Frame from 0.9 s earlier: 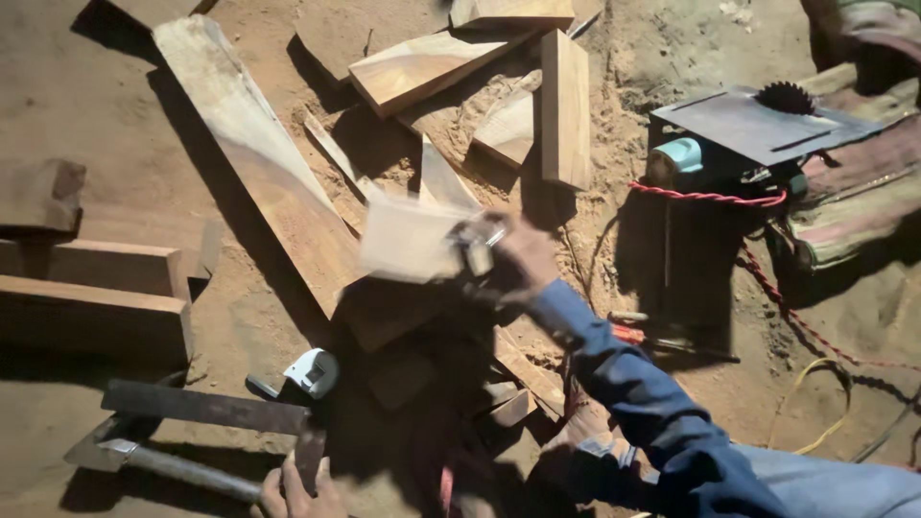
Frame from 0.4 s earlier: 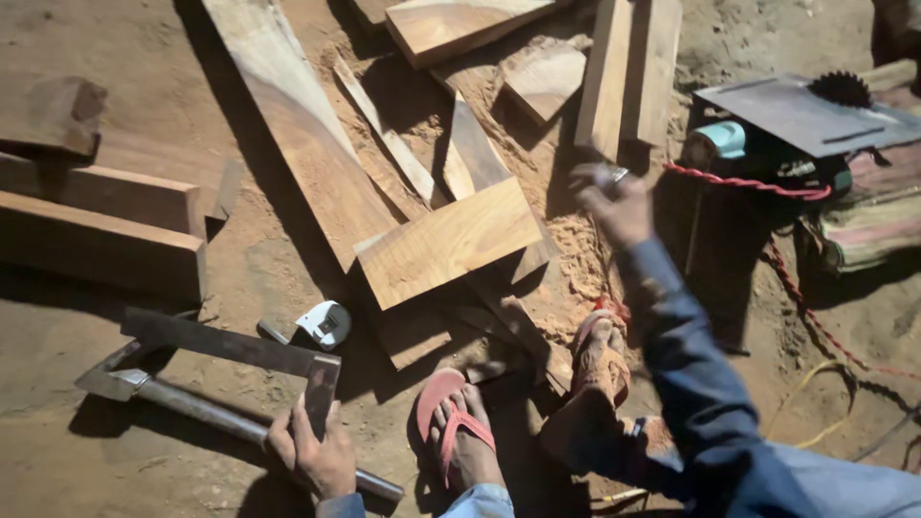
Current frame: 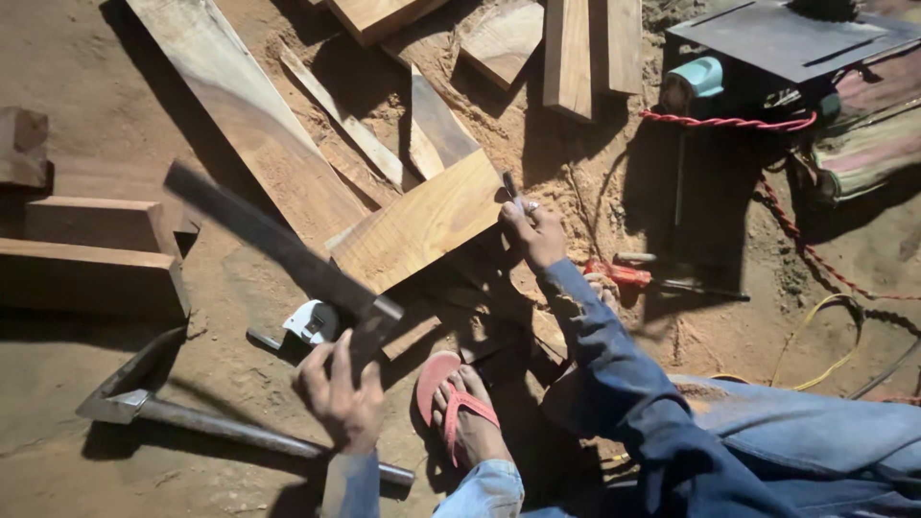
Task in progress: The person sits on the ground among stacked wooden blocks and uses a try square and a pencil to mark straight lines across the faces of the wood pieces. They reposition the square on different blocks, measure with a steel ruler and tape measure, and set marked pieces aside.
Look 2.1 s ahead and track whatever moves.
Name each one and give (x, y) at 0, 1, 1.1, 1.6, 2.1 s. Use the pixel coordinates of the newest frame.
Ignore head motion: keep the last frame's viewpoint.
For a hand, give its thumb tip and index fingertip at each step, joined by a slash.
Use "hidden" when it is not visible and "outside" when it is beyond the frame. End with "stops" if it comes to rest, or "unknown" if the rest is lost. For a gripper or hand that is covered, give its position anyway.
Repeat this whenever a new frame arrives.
dark metal try square: (309, 270) (446, 195) stops
dark marking pencil: (514, 193) (520, 225) stops
left hand: (369, 358)/(347, 333) (441, 305)/(440, 261) stops
right hand: (503, 200)/(499, 212) (509, 233)/(507, 247) (506, 235)/(504, 244) (512, 235)/(500, 236) (511, 234)/(502, 229)

